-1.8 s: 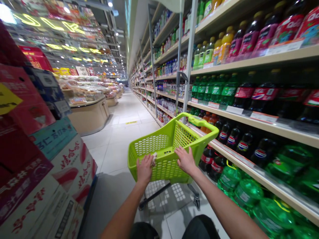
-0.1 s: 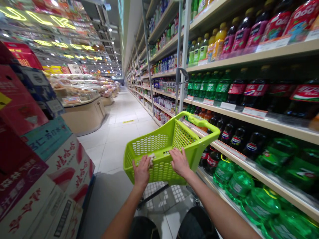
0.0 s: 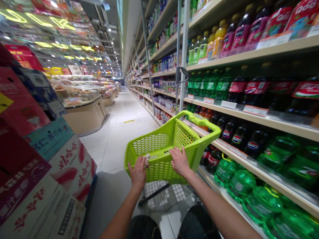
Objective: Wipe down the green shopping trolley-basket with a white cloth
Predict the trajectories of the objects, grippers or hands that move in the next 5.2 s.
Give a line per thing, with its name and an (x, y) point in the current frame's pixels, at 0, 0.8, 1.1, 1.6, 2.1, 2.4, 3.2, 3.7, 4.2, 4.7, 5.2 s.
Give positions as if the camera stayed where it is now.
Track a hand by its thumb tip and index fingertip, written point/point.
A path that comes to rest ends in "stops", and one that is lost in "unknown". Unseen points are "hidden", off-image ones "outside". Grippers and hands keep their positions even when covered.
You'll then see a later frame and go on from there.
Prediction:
green shopping trolley: (169, 153) (169, 154) (170, 154) (169, 154) (167, 151) (163, 152) (161, 151) (160, 150) (163, 153) stops
white cloth: (146, 160) (162, 157) (151, 161) (143, 162) (148, 163) (149, 172) (158, 171) (149, 170) (151, 173) (150, 171) (157, 170)
left hand: (144, 166)/(149, 157) (157, 163)/(162, 156) (146, 167)/(152, 158) (139, 167)/(146, 159) (145, 167)/(150, 160) (148, 175)/(154, 168) (153, 176)/(157, 169) (147, 174)/(152, 168) (152, 175)/(155, 167) (155, 175)/(155, 173) (158, 173)/(159, 169)
right hand: (172, 160)/(168, 150) (172, 162)/(169, 151) (172, 163)/(169, 151) (173, 164)/(169, 151) (168, 161)/(166, 149) (166, 165)/(163, 152) (165, 178)/(159, 166) (171, 179)/(165, 166) (170, 180)/(168, 169) (175, 183)/(174, 171) (178, 183)/(176, 170)

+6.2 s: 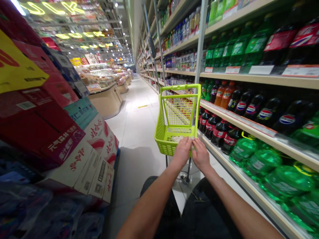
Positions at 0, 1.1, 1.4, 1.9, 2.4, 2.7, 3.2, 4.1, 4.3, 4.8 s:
white cloth: (190, 141) (186, 142) (168, 140) (171, 137) (177, 138) (169, 136) (185, 140) (184, 137) (187, 138) (182, 137)
left hand: (186, 145)/(189, 139) (181, 145)/(184, 139) (168, 143)/(170, 136) (168, 143)/(171, 137) (172, 144)/(177, 138) (169, 141)/(172, 133) (181, 145)/(184, 140) (178, 142)/(182, 137) (182, 145)/(186, 140) (177, 145)/(181, 140)

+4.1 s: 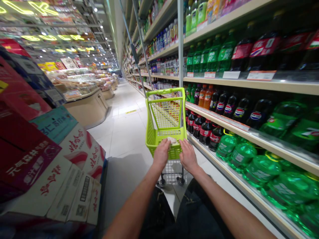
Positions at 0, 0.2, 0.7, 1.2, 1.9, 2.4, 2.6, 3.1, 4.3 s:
white cloth: (171, 141) (175, 141) (170, 141) (164, 141) (161, 140) (153, 140) (174, 141) (178, 139) (174, 142)
left hand: (166, 147)/(170, 141) (170, 149)/(174, 143) (165, 149)/(169, 144) (160, 149)/(165, 143) (160, 148)/(164, 141) (150, 150)/(155, 143) (171, 150)/(176, 144) (175, 149)/(180, 143) (173, 155)/(178, 148)

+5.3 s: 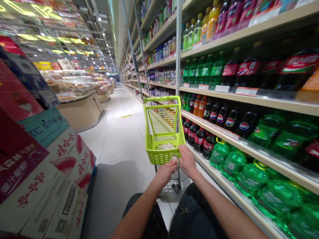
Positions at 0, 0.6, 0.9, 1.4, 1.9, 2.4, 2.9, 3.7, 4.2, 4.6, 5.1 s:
green shopping trolley: (164, 131) (164, 132) (166, 133) (164, 135) (162, 138) (162, 141) (156, 145) (152, 150) stops
white cloth: (175, 161) (166, 151) (174, 152) (177, 150) (183, 153) (188, 152) (161, 141) (145, 143) (149, 138) (119, 136) (150, 143)
left hand: (173, 164)/(179, 161) (163, 153)/(166, 150) (174, 158)/(177, 157) (177, 156)/(181, 151) (180, 159)/(186, 155) (184, 154)/(184, 154) (162, 144)/(164, 144) (143, 147)/(147, 144) (147, 139)/(151, 135) (105, 140)/(100, 128) (112, 144)/(105, 131)
right hand: (183, 157)/(178, 147) (171, 159)/(170, 147) (182, 159)/(179, 149) (180, 154)/(176, 153) (190, 155)/(185, 155) (199, 152)/(194, 157) (192, 154)/(190, 150) (185, 152)/(184, 147) (146, 152)/(145, 136) (123, 145)/(115, 135) (153, 148)/(147, 146)

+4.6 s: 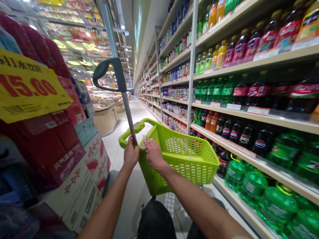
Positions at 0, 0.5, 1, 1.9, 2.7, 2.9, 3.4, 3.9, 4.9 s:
white cloth: (145, 143) (168, 152) (184, 157) (210, 158) (209, 169) (203, 178) (191, 178) (212, 162) (194, 177)
left hand: (135, 145)/(132, 135) (140, 148)/(135, 137) (151, 153)/(149, 142) (164, 162)/(164, 150) (175, 167)/(175, 156) (200, 182)/(199, 173) (194, 180)/(193, 179) (180, 167)/(178, 156) (176, 168)/(174, 152)
right hand: (147, 150)/(141, 142) (171, 156)/(165, 153) (185, 161)/(177, 153) (212, 167)/(204, 158) (212, 175)/(206, 164) (206, 178)/(202, 171) (199, 183)/(197, 172) (213, 173)/(206, 164) (197, 182)/(189, 175)

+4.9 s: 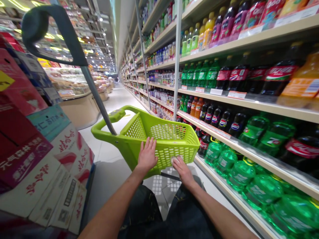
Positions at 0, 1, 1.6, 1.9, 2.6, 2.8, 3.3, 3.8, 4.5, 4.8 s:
green shopping trolley: (151, 142) (152, 143) (153, 143) (154, 142) (154, 142) (154, 143) (153, 142) (152, 138) (148, 136) (149, 134)
white cloth: (175, 161) (160, 154) (146, 141) (140, 152) (125, 145) (136, 157) (134, 137) (135, 137) (140, 137) (149, 137)
left hand: (157, 155)/(156, 140) (131, 152)/(126, 141) (130, 155)/(126, 144) (129, 158)/(126, 145) (123, 163)/(124, 147) (124, 163)/(124, 147) (125, 153)/(123, 139) (123, 141)/(128, 129) (127, 143)/(134, 135) (138, 142)/(143, 134)
right hand: (178, 165)/(171, 159) (163, 161)/(155, 157) (151, 153)/(143, 149) (144, 160)/(136, 156) (130, 153)/(124, 149) (137, 160)/(131, 158) (140, 142)/(135, 135) (141, 141)/(136, 135) (147, 142)/(141, 135) (155, 142)/(149, 133)

